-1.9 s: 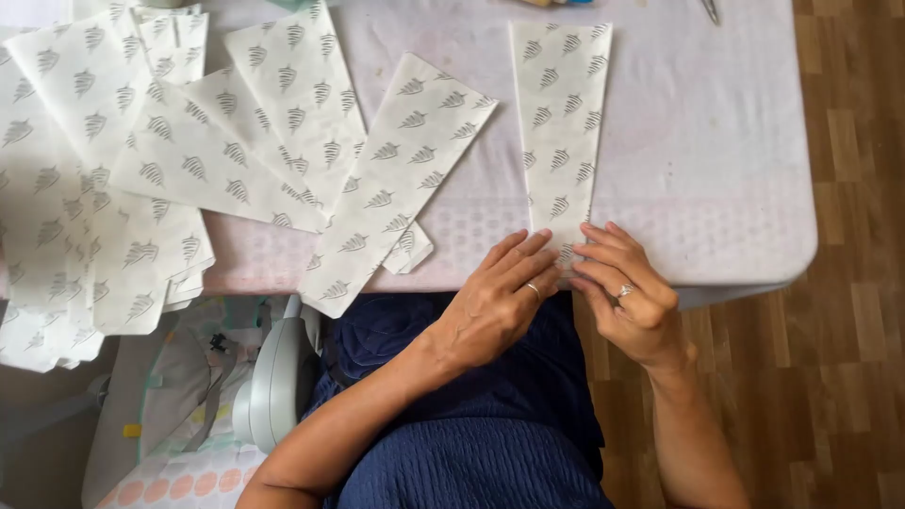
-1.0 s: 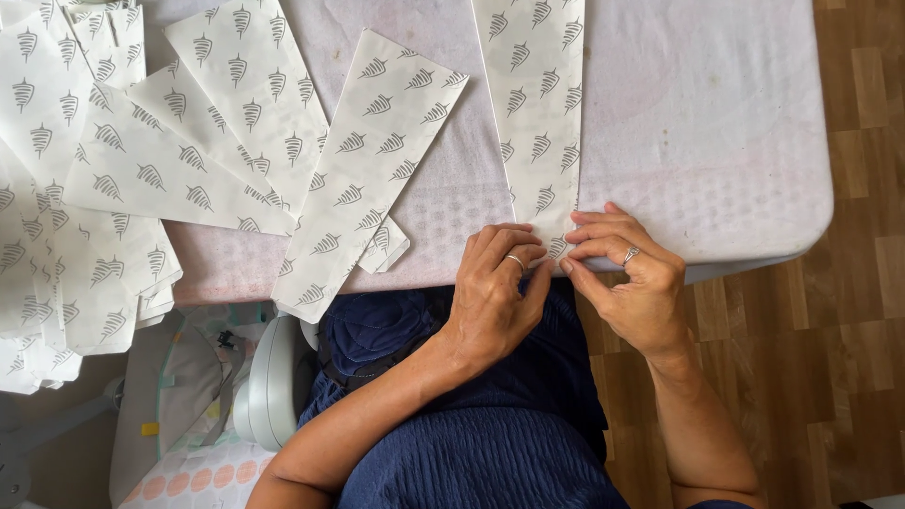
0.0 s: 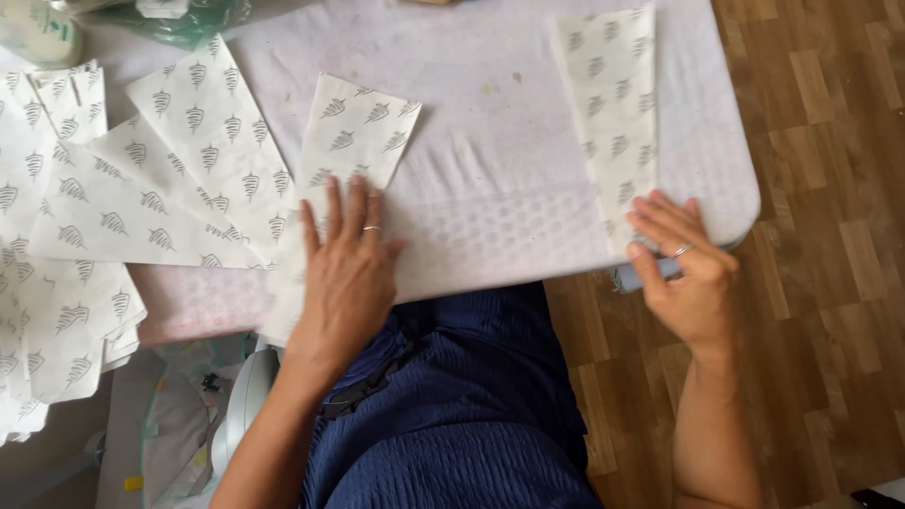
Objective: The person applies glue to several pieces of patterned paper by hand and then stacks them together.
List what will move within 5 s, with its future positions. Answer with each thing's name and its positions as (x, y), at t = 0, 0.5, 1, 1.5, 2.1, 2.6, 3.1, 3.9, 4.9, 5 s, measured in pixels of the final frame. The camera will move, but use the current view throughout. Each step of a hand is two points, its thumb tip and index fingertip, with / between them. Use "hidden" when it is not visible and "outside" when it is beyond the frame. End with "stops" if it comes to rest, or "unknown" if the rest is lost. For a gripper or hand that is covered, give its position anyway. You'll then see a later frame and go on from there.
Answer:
leaf-patterned paper sleeve: (618, 127) (665, 111) (665, 111) (665, 111) (665, 111) (665, 111) (672, 109) (716, 124) (709, 119) (709, 119)
leaf-patterned paper sleeve: (344, 184) (494, 160) (499, 140) (495, 145) (496, 140) (497, 144) (544, 131) (634, 112) (647, 122) (647, 122)
leaf-patterned paper sleeve: (223, 148) (223, 148) (223, 148) (223, 148) (223, 148) (223, 148) (223, 148) (223, 148) (401, 141) (443, 129)
left hand: (398, 242)/(378, 193) (505, 184)/(529, 136) (512, 286)/(512, 269) (517, 278)/(510, 272) (504, 269)/(509, 262) (495, 272)/(513, 230) (578, 252)/(584, 213) (665, 238)/(673, 209) (427, 260)/(441, 195) (476, 236)/(471, 185)
right hand: (629, 242)/(626, 221) (617, 236)/(611, 220) (513, 289)/(519, 249) (527, 271)/(533, 270) (528, 264)/(541, 267) (523, 264)/(533, 249) (696, 218)/(697, 206) (738, 217)/(736, 203) (564, 246)/(564, 221) (513, 260)/(503, 234)

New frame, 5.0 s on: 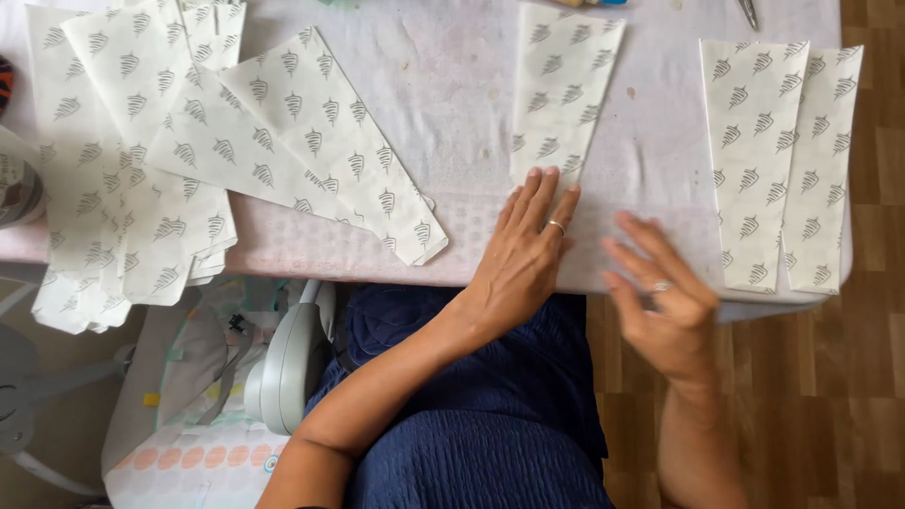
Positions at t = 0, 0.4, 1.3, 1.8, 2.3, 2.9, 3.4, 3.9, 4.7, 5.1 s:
leaf-patterned paper sleeve: (557, 127) (562, 138) (545, 145) (546, 149) (546, 150) (616, 151) (694, 154) (704, 153) (700, 161) (700, 161)
leaf-patterned paper sleeve: (334, 141) (334, 141) (334, 141) (334, 141) (334, 141) (334, 141) (334, 141) (334, 141) (534, 147) (536, 145)
left hand: (562, 238)/(575, 188) (540, 290)/(540, 248) (543, 265)/(541, 265) (530, 266)/(541, 264) (538, 270)/(539, 262) (605, 270)/(627, 225) (678, 278)/(698, 236) (695, 279)/(709, 242) (539, 239)/(545, 202) (535, 286)/(532, 270)
right hand: (604, 269)/(604, 241) (536, 283)/(543, 251) (559, 268)/(567, 270) (577, 263)/(569, 265) (557, 272)/(566, 264) (769, 280)/(767, 262) (739, 281)/(760, 261) (739, 283)/(768, 260) (580, 281)/(587, 255) (543, 283)/(549, 271)

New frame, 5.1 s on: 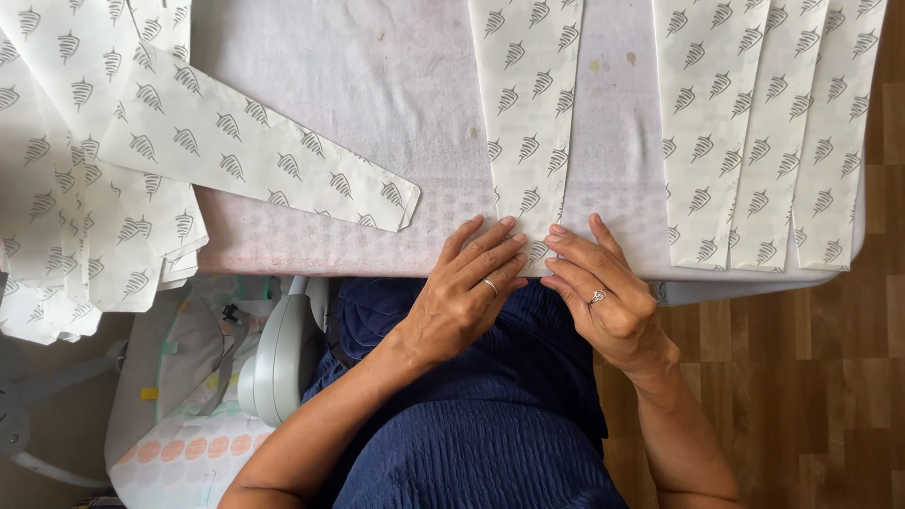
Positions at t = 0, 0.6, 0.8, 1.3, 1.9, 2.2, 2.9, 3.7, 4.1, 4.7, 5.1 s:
leaf-patterned paper sleeve: (527, 124) (527, 129) (527, 132) (526, 133) (548, 128) (612, 122) (647, 125) stops
leaf-patterned paper sleeve: (254, 148) (254, 148) (254, 148) (254, 148) (254, 148) (254, 148) (254, 148) (455, 107) (492, 127) (494, 127) (497, 133)
left hand: (531, 276)/(528, 260) (531, 258)/(524, 261) (518, 261)/(522, 254) (522, 260)/(515, 244) (528, 262)/(548, 209) (605, 257)/(620, 204) (559, 223)/(574, 184) (512, 274)/(507, 243) (501, 277)/(499, 259) (500, 259)/(496, 255) (488, 261)/(499, 248)
right hand: (540, 273)/(546, 261) (542, 257)/(552, 262) (544, 257)/(555, 262) (549, 258)/(553, 256) (608, 248)/(600, 229) (714, 256)/(717, 231) (715, 260)/(717, 242) (515, 255)/(503, 231) (515, 274)/(515, 257) (512, 260)/(524, 262) (530, 257)/(525, 258)

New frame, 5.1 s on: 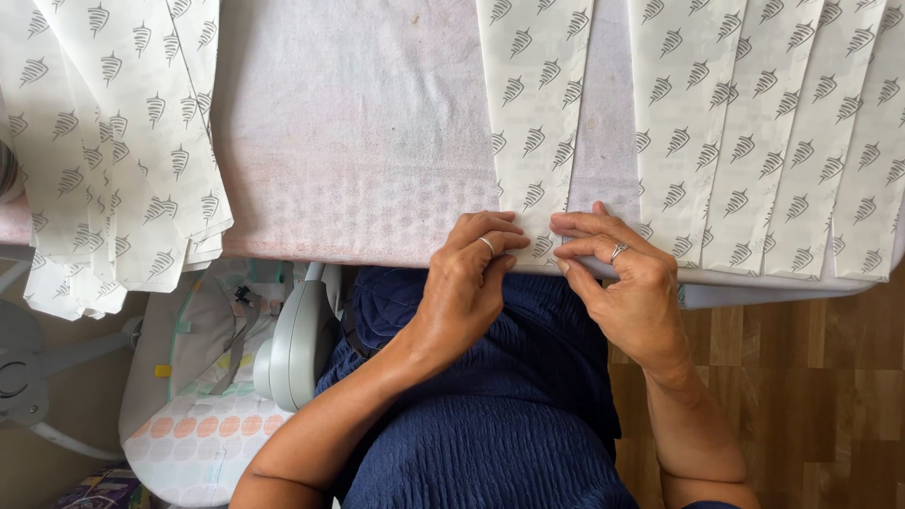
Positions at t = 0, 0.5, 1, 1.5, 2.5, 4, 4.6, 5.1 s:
leaf-patterned paper sleeve: (534, 124) (539, 117) (619, 117) stops
leaf-patterned paper sleeve: (144, 110) (144, 110) (144, 110) (144, 110) (442, 87) (513, 123) (516, 122) (521, 120)
leaf-patterned paper sleeve: hidden hidden hidden hidden (365, 58) (341, 123) stops
pile of leaf-patterned papers: (82, 170) (82, 170) (82, 170) (82, 170) (122, 163) (135, 153) stops
left hand: (515, 255)/(527, 243) (519, 256)/(543, 216) (605, 257)/(622, 216) (531, 220)/(543, 187) (456, 154)/(427, 92) (510, 268)/(504, 263) (509, 259)/(507, 250) (494, 258)/(506, 246)
right hand: (559, 254)/(555, 254) (582, 250)/(574, 238) (680, 250)/(690, 223) (663, 251)/(670, 231) (479, 270)/(471, 227) (525, 269)/(530, 263) (520, 254)/(532, 254) (541, 256)/(533, 246)

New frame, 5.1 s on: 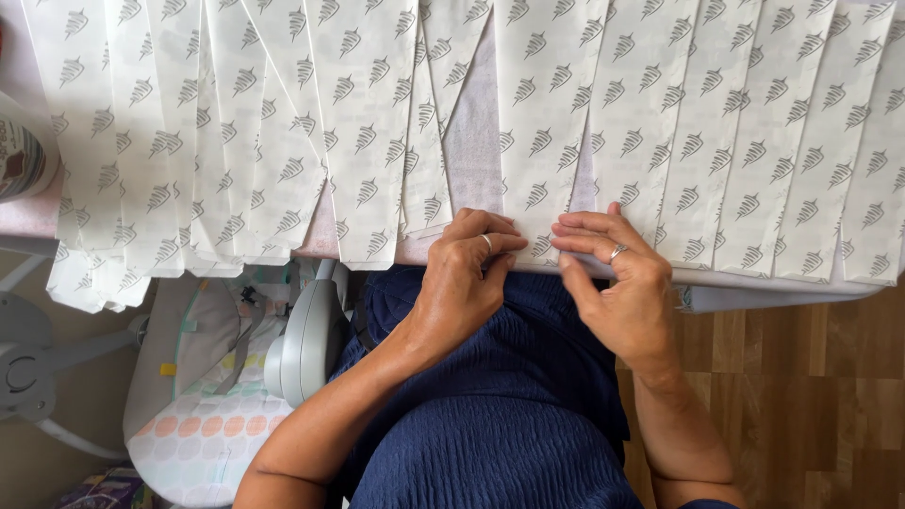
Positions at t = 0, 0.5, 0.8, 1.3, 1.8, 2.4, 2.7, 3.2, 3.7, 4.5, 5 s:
leaf-patterned paper sleeve: (544, 120) (550, 109) (573, 116) (582, 126) stops
leaf-patterned paper sleeve: (365, 124) (365, 124) (365, 124) (365, 124) (471, 118) (501, 107) (522, 117) (520, 113) stops
leaf-patterned paper sleeve: hidden hidden hidden hidden hidden (397, 98) (397, 98) (397, 98) (397, 98) (397, 98) (287, 99)
left hand: (511, 256)/(523, 244) (528, 254)/(551, 219) (551, 258)/(573, 224) (445, 217)/(470, 164) (513, 227)/(538, 175) (492, 239)/(498, 202) (510, 256)/(516, 219) (506, 262)/(502, 240) (506, 258)/(501, 251) (452, 216)/(449, 185) (346, 181)/(339, 153)
right hand: (559, 254)/(551, 244) (649, 239)/(642, 214) (619, 252)/(632, 223) (592, 259)/(591, 233) (568, 257)/(567, 230) (566, 255)/(565, 232) (567, 256)/(566, 231) (516, 265)/(517, 243) (521, 257)/(525, 255) (526, 248)/(519, 241) (524, 252)/(513, 241)

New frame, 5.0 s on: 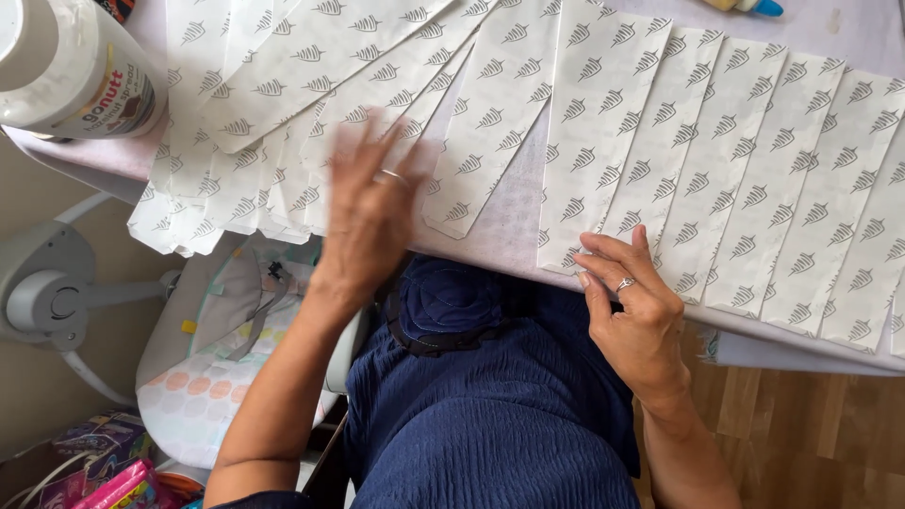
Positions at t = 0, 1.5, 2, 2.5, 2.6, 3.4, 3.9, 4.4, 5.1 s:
leaf-patterned paper sleeve: (493, 116) (513, 123) stops
leaf-patterned paper sleeve: (431, 102) (431, 102) (431, 102) (430, 115) (445, 123) (451, 156) (433, 127) stops
leaf-patterned paper sleeve: (396, 88) (376, 102) (376, 102) (378, 118) (393, 119) (399, 121) (332, 112) (330, 130) (330, 130)
pile of leaf-patterned papers: (247, 170) (247, 170) (247, 170) (247, 170) (247, 170) (247, 170) (195, 190) (204, 182) (204, 182)
left hand: (427, 172)/(426, 145) (491, 247)/(487, 244) (484, 240)/(484, 236) (449, 217)/(420, 173) (471, 225)/(451, 178) (392, 202)/(404, 172) (334, 177)/(341, 141) (418, 250)/(417, 237) (413, 228)/(423, 215)
right hand: (583, 268)/(575, 255) (505, 256)/(513, 258) (507, 248)/(514, 249) (512, 251)/(504, 233) (512, 252)/(503, 230) (478, 250)/(455, 227) (429, 254)/(428, 227) (430, 253)/(439, 241) (448, 237)/(439, 222)

